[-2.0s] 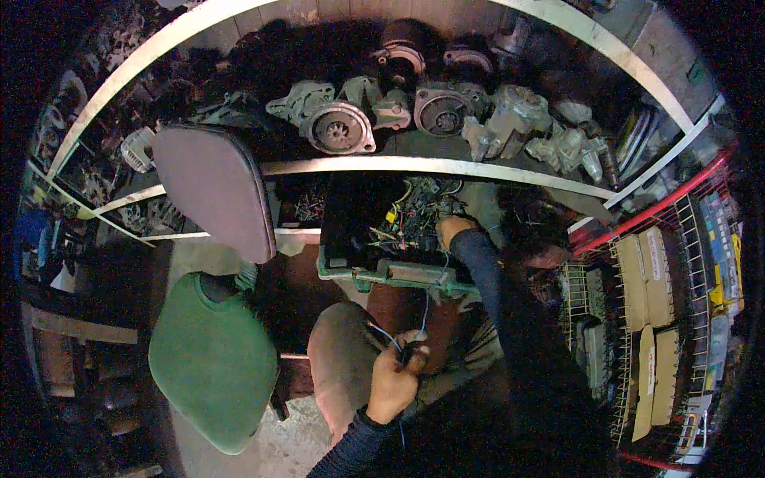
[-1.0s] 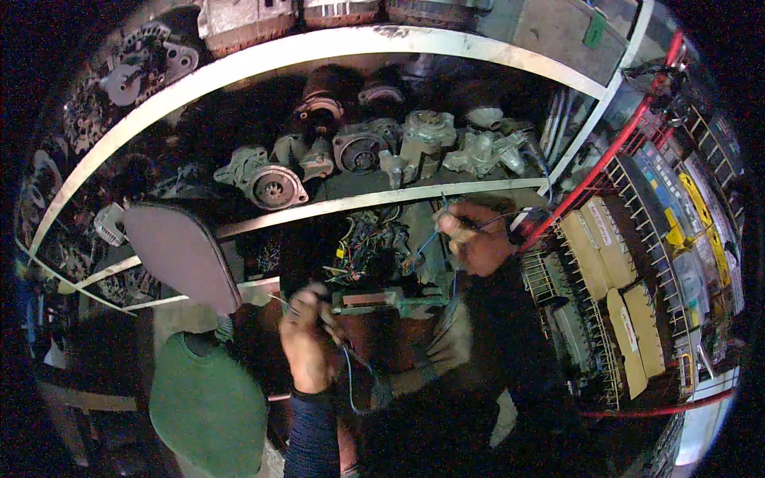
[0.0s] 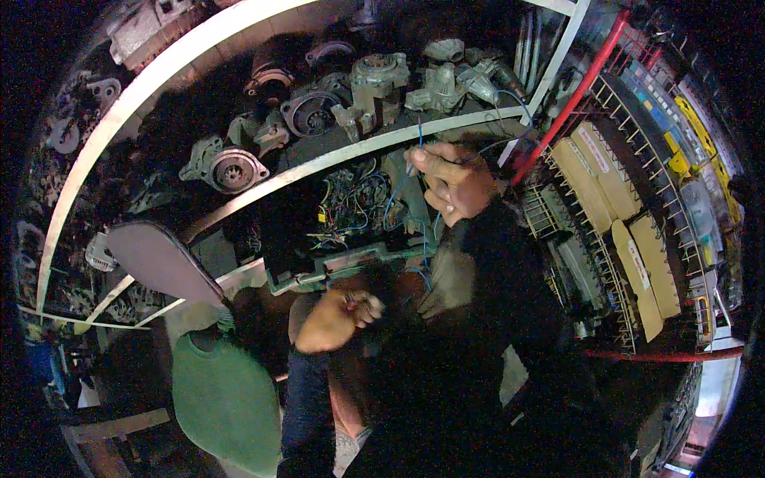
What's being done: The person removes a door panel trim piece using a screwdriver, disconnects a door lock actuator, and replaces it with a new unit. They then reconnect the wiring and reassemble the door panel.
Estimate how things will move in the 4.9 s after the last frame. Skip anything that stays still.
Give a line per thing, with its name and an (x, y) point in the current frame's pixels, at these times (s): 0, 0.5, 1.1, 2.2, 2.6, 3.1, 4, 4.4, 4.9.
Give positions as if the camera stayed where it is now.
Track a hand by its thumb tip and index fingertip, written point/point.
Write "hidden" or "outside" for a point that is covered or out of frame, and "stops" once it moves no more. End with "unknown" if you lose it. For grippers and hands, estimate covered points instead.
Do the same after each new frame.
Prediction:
long thin blue wire: (424, 233) (545, 103) hidden hidden hidden hidden hidden hidden hidden
right hand: (413, 154)/(407, 160) (542, 116)/(524, 141) unknown

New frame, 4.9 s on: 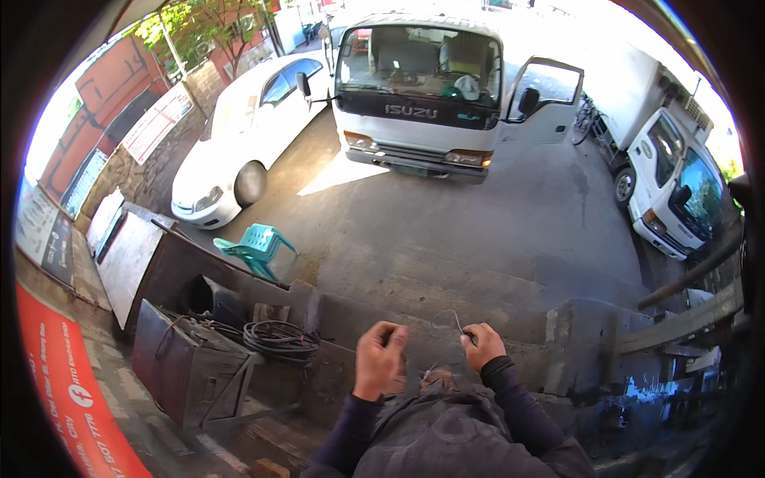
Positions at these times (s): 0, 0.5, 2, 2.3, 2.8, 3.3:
long thin blue wire: (433, 353) (392, 243) (311, 155) (299, 144) (301, 118) (307, 89)
left hand: (397, 327)/(400, 331) (381, 243)/(380, 243) (309, 156)/(310, 157) (298, 144)/(299, 145) (298, 116)/(298, 118) (307, 87)/(308, 88)
right hand: (461, 339)/(465, 331) (405, 243)/(405, 243) (315, 157)/(316, 159) (300, 144)/(302, 145) (303, 119)/(303, 120) (317, 98)/(317, 99)

